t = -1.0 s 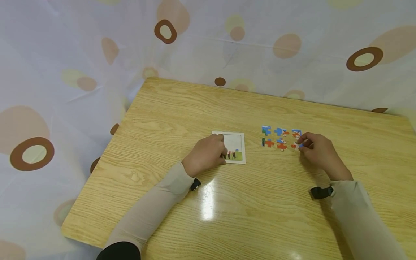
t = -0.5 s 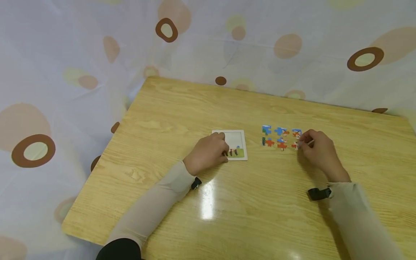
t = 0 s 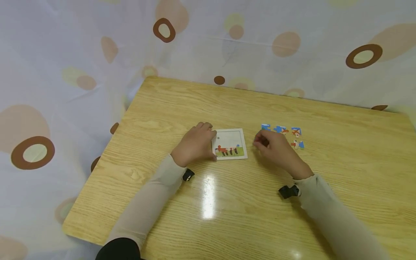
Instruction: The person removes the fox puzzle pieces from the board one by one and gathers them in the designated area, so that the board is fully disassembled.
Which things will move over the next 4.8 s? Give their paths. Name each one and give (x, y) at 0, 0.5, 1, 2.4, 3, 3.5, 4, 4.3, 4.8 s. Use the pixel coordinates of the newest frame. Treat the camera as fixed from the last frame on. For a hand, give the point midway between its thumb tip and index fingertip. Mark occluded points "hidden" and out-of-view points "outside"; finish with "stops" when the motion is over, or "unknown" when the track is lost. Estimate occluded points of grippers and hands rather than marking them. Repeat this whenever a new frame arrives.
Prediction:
red and green corner puzzle piece: (220, 151) (220, 151) (220, 151) (244, 147) (267, 154) stops
right hand: (256, 143) (224, 148) (223, 149) (244, 147) (269, 151) (267, 151) (246, 147) (234, 145) (234, 152)

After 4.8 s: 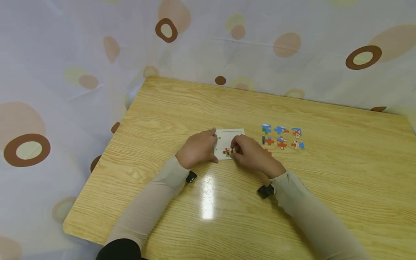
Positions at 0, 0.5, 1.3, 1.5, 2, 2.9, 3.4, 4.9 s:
fox legs puzzle piece: (229, 152) (230, 151) (258, 149) (270, 151) (281, 156) (281, 155) hidden hidden
green grass corner puzzle piece: (241, 151) (241, 151) (241, 151) (241, 151) (241, 151) (241, 151) (241, 151) (269, 152)
left hand: (221, 153) (223, 155) (229, 154) stops
right hand: (236, 151) (236, 150) (263, 147) (277, 149) (286, 153) (283, 150) (253, 148) (273, 148)

